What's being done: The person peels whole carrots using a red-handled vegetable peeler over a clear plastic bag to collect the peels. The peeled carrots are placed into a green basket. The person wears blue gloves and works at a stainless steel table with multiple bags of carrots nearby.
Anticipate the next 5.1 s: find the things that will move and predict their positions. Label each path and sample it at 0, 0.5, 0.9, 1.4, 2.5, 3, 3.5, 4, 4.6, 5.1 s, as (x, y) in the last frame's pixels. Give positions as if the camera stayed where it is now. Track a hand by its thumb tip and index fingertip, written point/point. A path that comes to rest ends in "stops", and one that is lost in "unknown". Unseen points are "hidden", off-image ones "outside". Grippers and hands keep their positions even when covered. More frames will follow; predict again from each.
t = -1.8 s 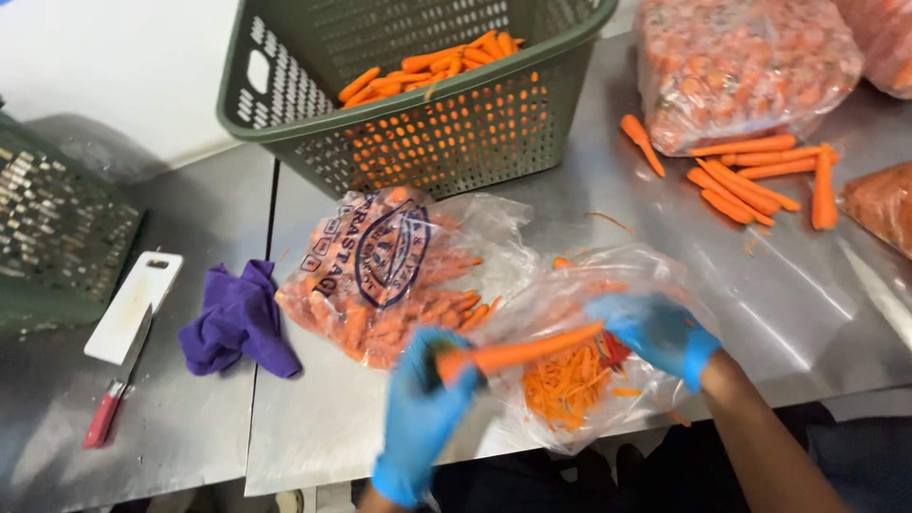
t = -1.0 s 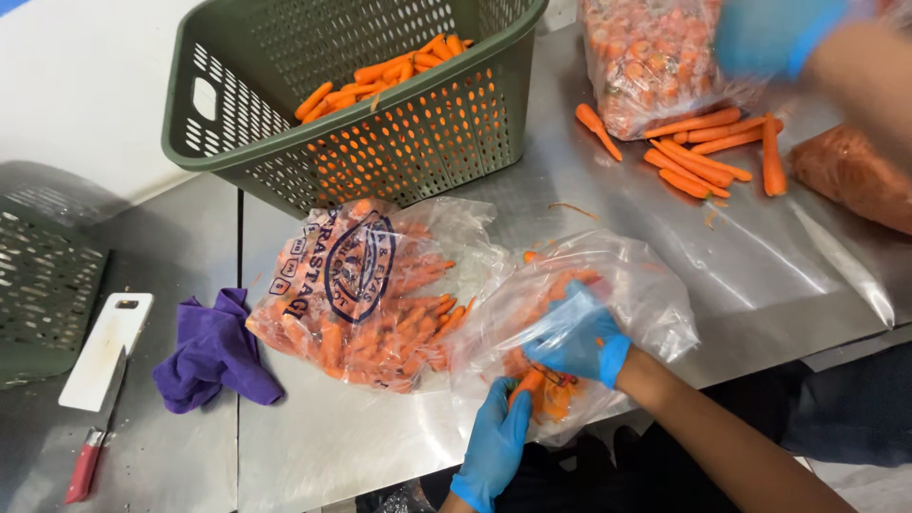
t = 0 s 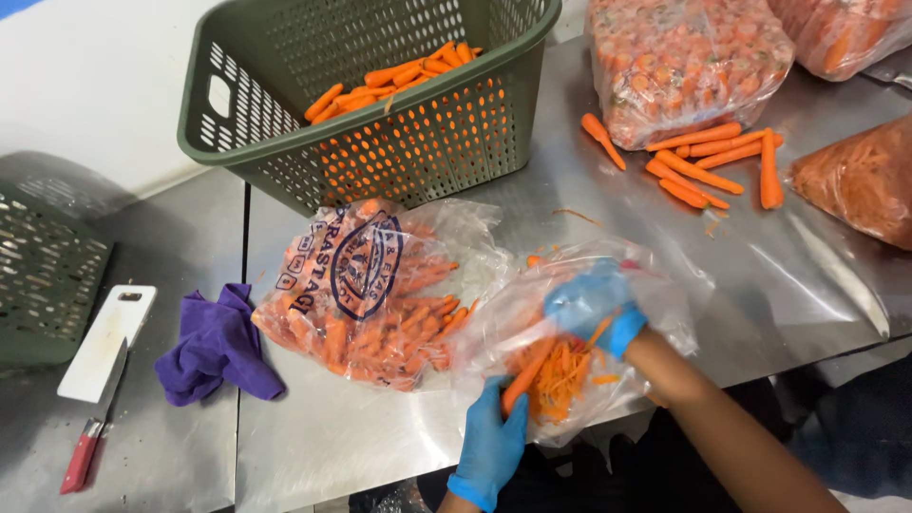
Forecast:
red-handled vegetable peeler: (610, 282) (621, 272) (582, 295) (628, 269) (632, 266) (638, 269) (627, 268) (627, 265) (597, 363) (611, 371)
whole carrot: (530, 372) (530, 363) (528, 374) (522, 374) (528, 376) (524, 375) (528, 371) (529, 374) (558, 371) (573, 399)
left hand: (524, 400)/(515, 385) (517, 391)/(508, 374) (521, 393)/(514, 378) (513, 401)/(502, 385) (521, 399)/(510, 383) (520, 398)/(506, 383) (518, 397)/(507, 379) (518, 404)/(505, 385) (547, 368)/(547, 355) (550, 417)/(568, 417)
right hand: (544, 329)/(554, 322) (556, 298)/(563, 299) (534, 335)/(537, 331) (557, 293)/(568, 300) (561, 295)/(570, 294) (567, 289)/(580, 295) (556, 301)/(565, 303) (553, 306)/(557, 305) (568, 328)/(572, 345) (571, 340)/(591, 345)

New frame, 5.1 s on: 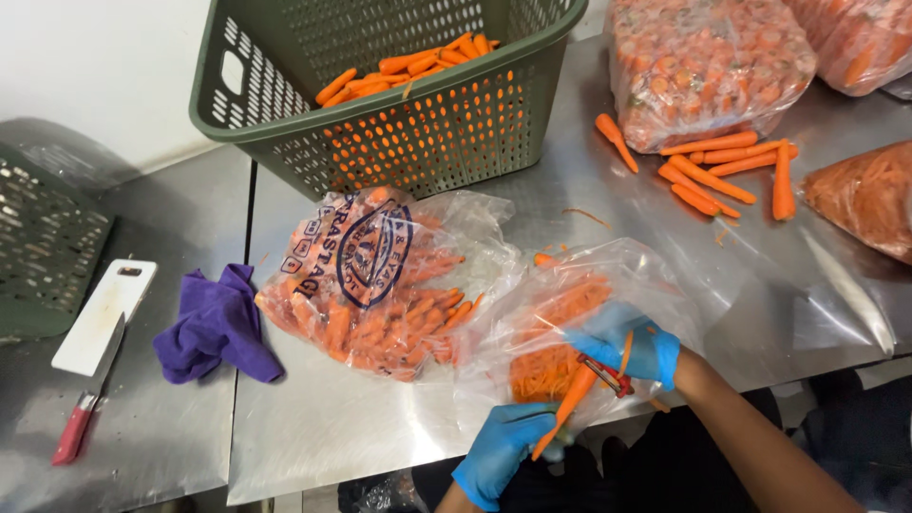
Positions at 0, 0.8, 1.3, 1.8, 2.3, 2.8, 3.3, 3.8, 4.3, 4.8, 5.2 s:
red-handled vegetable peeler: (610, 373) (634, 266) (616, 273) (632, 270) (642, 268) (638, 280) (595, 320) (611, 291) (595, 302) (594, 304) (589, 345)
whole carrot: (570, 399) (537, 375) (547, 372) (541, 369) (542, 366) (534, 368) (544, 373) (539, 373) (534, 379) (534, 376) (523, 380)
left hand: (546, 416)/(564, 417) (526, 403)/(533, 413) (537, 397)/(535, 388) (529, 395)/(524, 378) (527, 395)/(522, 370) (520, 396)/(513, 371) (537, 396)/(549, 404) (530, 396)/(530, 385) (529, 396)/(525, 376) (526, 393)/(522, 365) (509, 408)/(526, 415)
right hand: (572, 340)/(591, 346) (560, 307)/(567, 305) (550, 319)/(557, 318) (556, 310)/(565, 310) (559, 312)/(565, 310) (563, 297)/(562, 303) (553, 335)/(559, 333) (554, 325)/(565, 326) (543, 333)/(555, 337) (550, 327)/(559, 332) (570, 310)/(582, 320)

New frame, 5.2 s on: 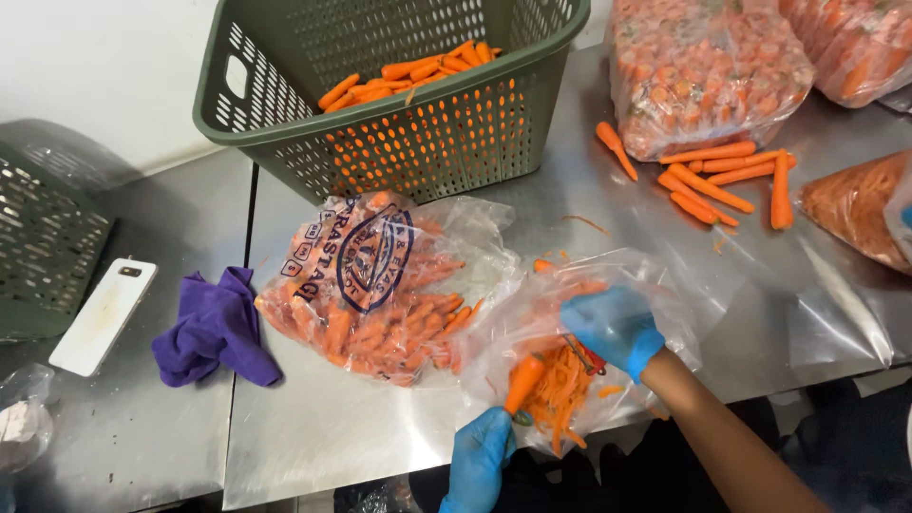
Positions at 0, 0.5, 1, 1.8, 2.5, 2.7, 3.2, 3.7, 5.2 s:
red-handled vegetable peeler: (589, 352) (610, 353) (642, 351) (689, 452) (722, 284) (714, 375) (719, 375) (721, 363) (661, 369)
clear plastic bag of peels: (577, 349) (577, 349) (577, 349) (591, 351) (599, 280) (583, 290) (599, 314) (595, 302) (576, 327)
whole carrot: (522, 386) (481, 263) (451, 56) (451, 56) hidden hidden hidden hidden hidden
left hand: (507, 415)/(525, 421) (460, 313)/(475, 342) (524, 235)/(514, 239) (526, 407)/(529, 423) (521, 247)/(507, 195) (515, 278)/(533, 244) (554, 384)/(533, 324) (545, 328)/(543, 314) (393, 212)/(390, 216)
right hand: (569, 317)/(581, 327) (589, 317)/(602, 322) (617, 345)/(600, 318) (676, 423)/(650, 404) (710, 242)/(696, 242) (682, 317)/(686, 341) (645, 355)/(652, 334) (665, 327)/(662, 306) (594, 359)/(600, 343)

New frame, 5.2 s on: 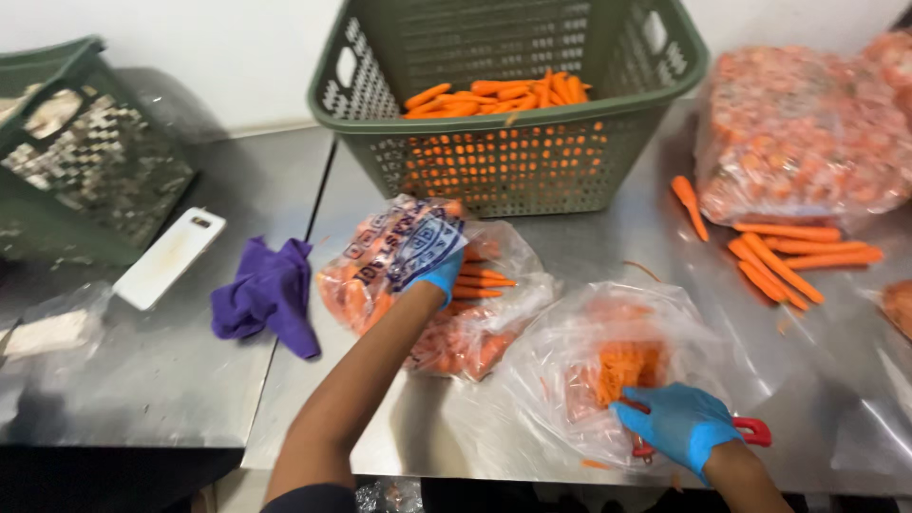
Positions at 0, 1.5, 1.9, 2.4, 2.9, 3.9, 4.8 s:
red-handled vegetable peeler: (693, 437) (721, 425) (741, 381) (779, 359) (782, 347) stops
clear plastic bag of peels: (616, 373) (603, 361) (610, 356) (626, 360) (610, 368) (631, 360) (620, 369)
whole carrot: hidden (579, 367) (583, 340) (585, 361) (585, 361) hidden (657, 345)
left hand: (452, 220)/(447, 222) (560, 389)/(550, 354) (564, 354)/(560, 298) (559, 331)/(548, 299) (518, 302)/(531, 300) (616, 385)/(627, 352) (596, 399)/(587, 318)
right hand: (621, 409)/(629, 395) (650, 380)/(654, 372) (659, 368)/(667, 326) (724, 320)/(748, 299) (735, 367)/(706, 352) (635, 380)/(637, 353) (634, 368)/(650, 327)

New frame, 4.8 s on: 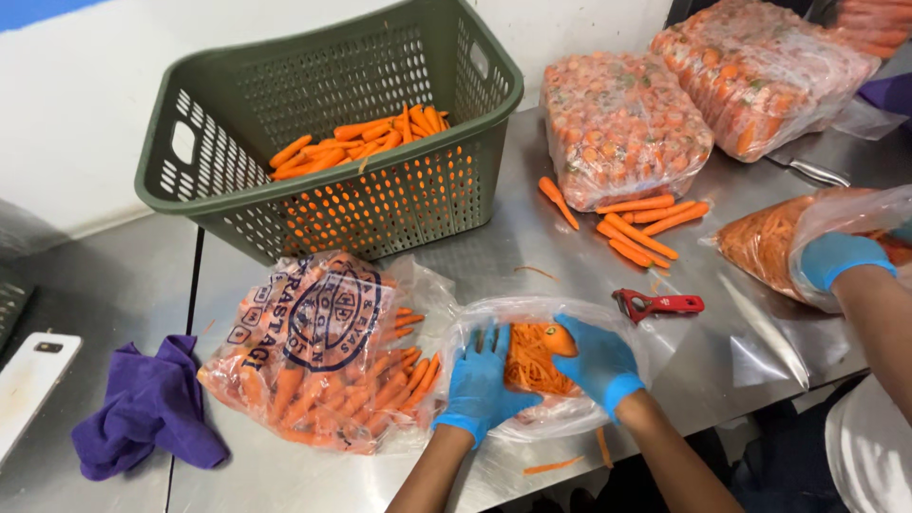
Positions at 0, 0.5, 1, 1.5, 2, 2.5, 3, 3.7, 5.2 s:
red-handled vegetable peeler: (660, 304) (660, 304) (660, 304) (660, 304) (654, 304) (665, 307) (548, 374) (538, 373) (589, 314)
whole carrot: (556, 339) (550, 372) (529, 391) (532, 374) (525, 360) (525, 357) (497, 393) (494, 387) (501, 386)
left hand: (532, 399)/(504, 325) (553, 409)/(531, 363) (544, 412)/(517, 359) (539, 401)/(516, 368) (527, 395)/(504, 361) (523, 387)/(497, 359) (493, 399)/(487, 389) (491, 403)/(475, 388) (490, 417)/(476, 394)
right hand: (556, 358)/(560, 317) (569, 385)/(554, 349) (547, 405)/(526, 348) (583, 365)/(579, 340) (653, 303)/(651, 277) (652, 324)/(668, 309) (504, 362)/(533, 379) (503, 350)/(531, 363) (527, 321)/(548, 332)

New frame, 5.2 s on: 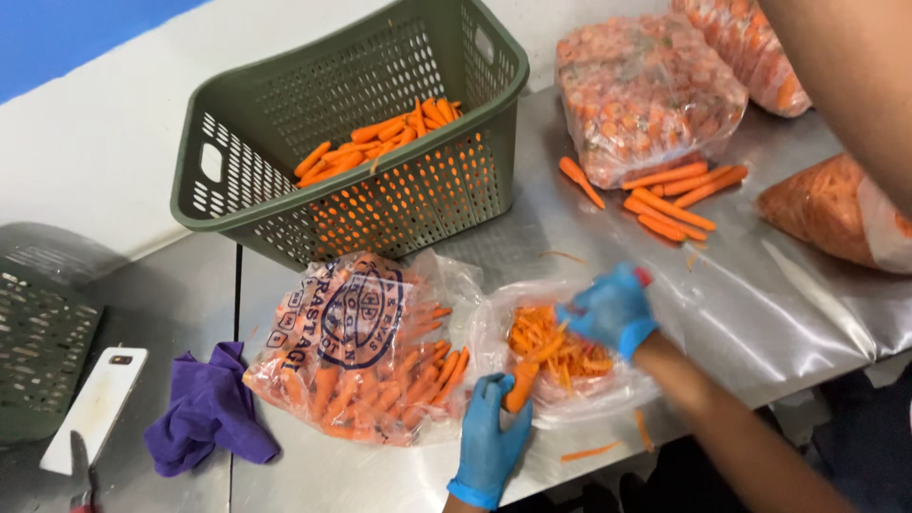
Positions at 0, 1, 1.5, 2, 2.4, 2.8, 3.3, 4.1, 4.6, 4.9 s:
red-handled vegetable peeler: (621, 295) (585, 358) (607, 309) (626, 294) (621, 293) (586, 318) (615, 288) (578, 364) (582, 358) (569, 337)
whole carrot: (529, 375) (536, 368) (535, 374) (535, 372) (537, 372) (533, 378) (538, 365) (522, 349) (545, 368) (540, 378)
left hand: (527, 405)/(511, 382) (538, 384)/(530, 364) (530, 387)/(529, 380) (536, 395)/(520, 374) (536, 398)/(516, 364) (533, 402)/(522, 365) (518, 413)/(531, 376) (522, 348)/(521, 332) (539, 382)/(544, 396) (538, 386)/(541, 408)
right hand: (558, 306)/(581, 316) (556, 322)/(571, 335) (559, 320)/(575, 330) (562, 312)/(573, 320) (569, 313)/(576, 319) (548, 328)/(562, 337) (562, 313)/(577, 320) (557, 330)/(546, 343) (551, 324)/(572, 331) (533, 334)/(552, 341)

